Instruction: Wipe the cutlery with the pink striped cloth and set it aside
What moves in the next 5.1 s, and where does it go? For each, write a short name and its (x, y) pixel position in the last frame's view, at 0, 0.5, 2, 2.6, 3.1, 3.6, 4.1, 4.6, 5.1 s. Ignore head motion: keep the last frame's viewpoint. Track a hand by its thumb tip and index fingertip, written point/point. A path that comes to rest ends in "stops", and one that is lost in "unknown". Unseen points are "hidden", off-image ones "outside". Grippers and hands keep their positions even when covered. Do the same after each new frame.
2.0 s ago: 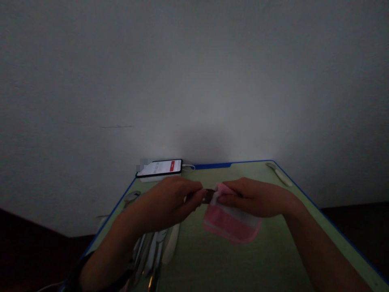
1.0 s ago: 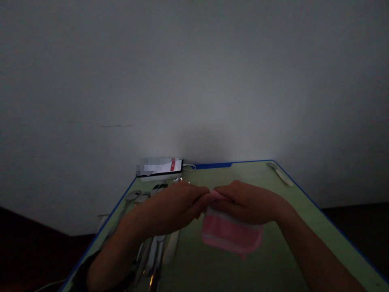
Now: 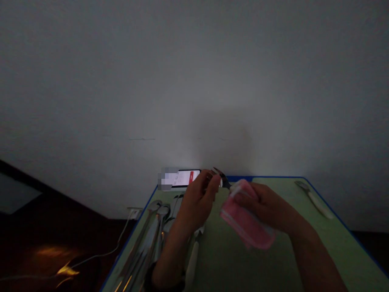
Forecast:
pink striped cloth: (246, 217) (249, 218) (240, 216) (241, 215) (238, 216) (235, 214) (241, 213) (235, 216) (250, 205)
white-handled fork: (229, 185) (228, 187) (224, 192) (224, 195) (223, 195) (225, 194) (227, 193) (229, 190) (231, 187)
left hand: (219, 177)/(221, 182) (217, 186)/(218, 167) (221, 196)/(230, 183) (214, 186)/(215, 187) (223, 190)/(221, 195) (224, 194)/(214, 210) (214, 182)/(208, 198) (228, 192)/(222, 209) (214, 178)/(214, 197)
right hand: (236, 198)/(238, 205) (239, 197)/(236, 206) (231, 198)/(229, 205) (232, 201)/(235, 207) (228, 202)/(235, 208) (229, 196)/(237, 207) (232, 202)/(234, 204) (226, 203)/(235, 205) (242, 196)/(246, 198)

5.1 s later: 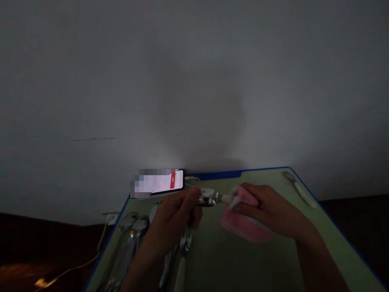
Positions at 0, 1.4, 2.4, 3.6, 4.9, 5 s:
pink striped cloth: (246, 219) (238, 226) (231, 239) hidden (239, 239) (241, 242)
white-handled fork: (221, 198) hidden hidden hidden (214, 209) (217, 212)
left hand: (199, 189)/(201, 214) (213, 204)/(210, 216) (215, 203)/(210, 218) (213, 203)/(205, 219) (194, 194)/(187, 215) (201, 196)/(193, 218)
right hand: (236, 208)/(240, 208) (226, 208)/(226, 191) (228, 204)/(226, 216) unknown

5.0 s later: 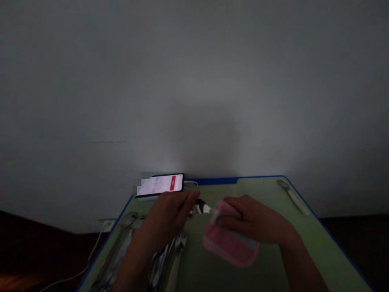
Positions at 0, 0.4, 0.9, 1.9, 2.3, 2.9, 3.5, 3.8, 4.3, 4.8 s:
pink striped cloth: (231, 237) (222, 240) (223, 243) (218, 253) (218, 260) (236, 275) (236, 264) (240, 276) (237, 265) (235, 260)
white-handled fork: (211, 210) hidden hidden hidden (199, 230) (205, 228) (212, 225) (211, 234) (210, 228) (212, 233)
left hand: (198, 195)/(190, 215) (205, 202)/(200, 215) (207, 203)/(197, 222) (201, 220)/(193, 236) (198, 236)/(189, 252) (209, 251)/(198, 263) (197, 217)/(191, 227) (199, 220)/(188, 233) (194, 216)/(186, 227) (199, 218)/(180, 253)
right hand: (220, 223)/(227, 224) (212, 219)/(217, 224) (214, 223)/(219, 227) (209, 234)/(218, 235) (208, 241)/(215, 243) (223, 249)/(229, 252) (225, 247)/(228, 242) (223, 262)/(226, 253) (223, 259)/(224, 242) (221, 251)/(231, 243)

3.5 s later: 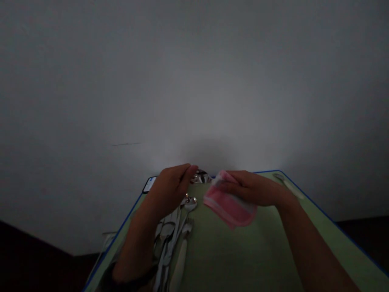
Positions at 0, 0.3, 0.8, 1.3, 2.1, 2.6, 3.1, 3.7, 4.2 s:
left hand: (199, 171)/(195, 185) (201, 171)/(193, 187) (197, 168)/(192, 186) (200, 165)/(188, 190) (212, 174)/(211, 162) (191, 169)/(191, 169) (205, 178)/(207, 177) (200, 177)/(204, 177) (206, 179)/(207, 171)
right hand: (220, 187)/(223, 193) (219, 196)/(222, 198) (219, 194)/(221, 193) (218, 195)/(227, 195) (215, 193)/(222, 197) (218, 190)/(223, 192) (217, 194)/(224, 196) (220, 190)/(229, 190) (219, 189)/(224, 186)

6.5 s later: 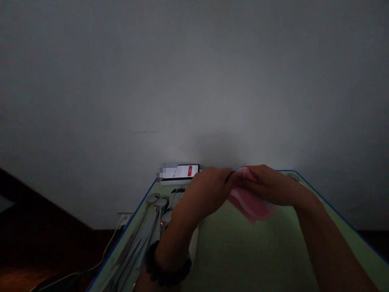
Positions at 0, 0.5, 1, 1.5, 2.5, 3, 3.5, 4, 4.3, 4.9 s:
pink striped cloth: (250, 199) (261, 197) (258, 205) (251, 199) (260, 217) (247, 202) (236, 200) (242, 198) (250, 196) (248, 209)
white-handled fork: (233, 172) (238, 173) (241, 172) (226, 172) (231, 189) (227, 175) (223, 173) (218, 171) (217, 171) (224, 186)
left hand: (241, 178)/(231, 188) (227, 161)/(226, 176) (231, 165)/(237, 171) (211, 156)/(218, 159) (228, 182)/(225, 179) (224, 172)/(212, 184) (222, 162)/(212, 178) (198, 151)/(191, 167) (196, 154)/(191, 170) (237, 184)/(221, 197)
right hand: (237, 184)/(239, 189) (246, 184)/(251, 189) (242, 188)/(250, 194) (236, 189)/(242, 190) (238, 188)/(247, 199) (232, 191)/(243, 195) (226, 188)/(231, 194) (231, 194)/(238, 195) (236, 192)/(242, 193) (232, 202)/(241, 207)

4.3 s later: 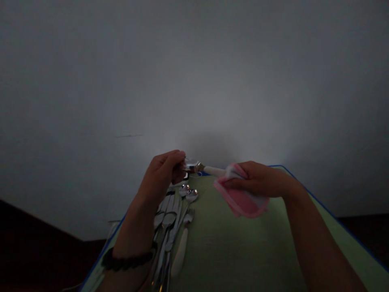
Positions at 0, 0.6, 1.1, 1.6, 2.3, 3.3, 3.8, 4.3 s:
pink striped cloth: (241, 193) (240, 207) (240, 196) (220, 195) stops
white-handled fork: (208, 170) (215, 185) (213, 181) (209, 169) (269, 177) (282, 186) (284, 179) (284, 173)
left hand: (186, 153)/(181, 170) (228, 181)/(213, 196) (203, 171)/(199, 187) (208, 164)/(203, 180) (253, 208)/(250, 197) (283, 184)/(275, 171) (285, 177)/(275, 167) (287, 173)/(277, 162)
right hand: (227, 189)/(233, 190) (223, 199)/(233, 204) (229, 190)/(235, 193) (223, 188)/(224, 171) (275, 182)/(269, 176) (291, 178)/(288, 174) (291, 178)/(288, 172) (292, 174)/(288, 170)

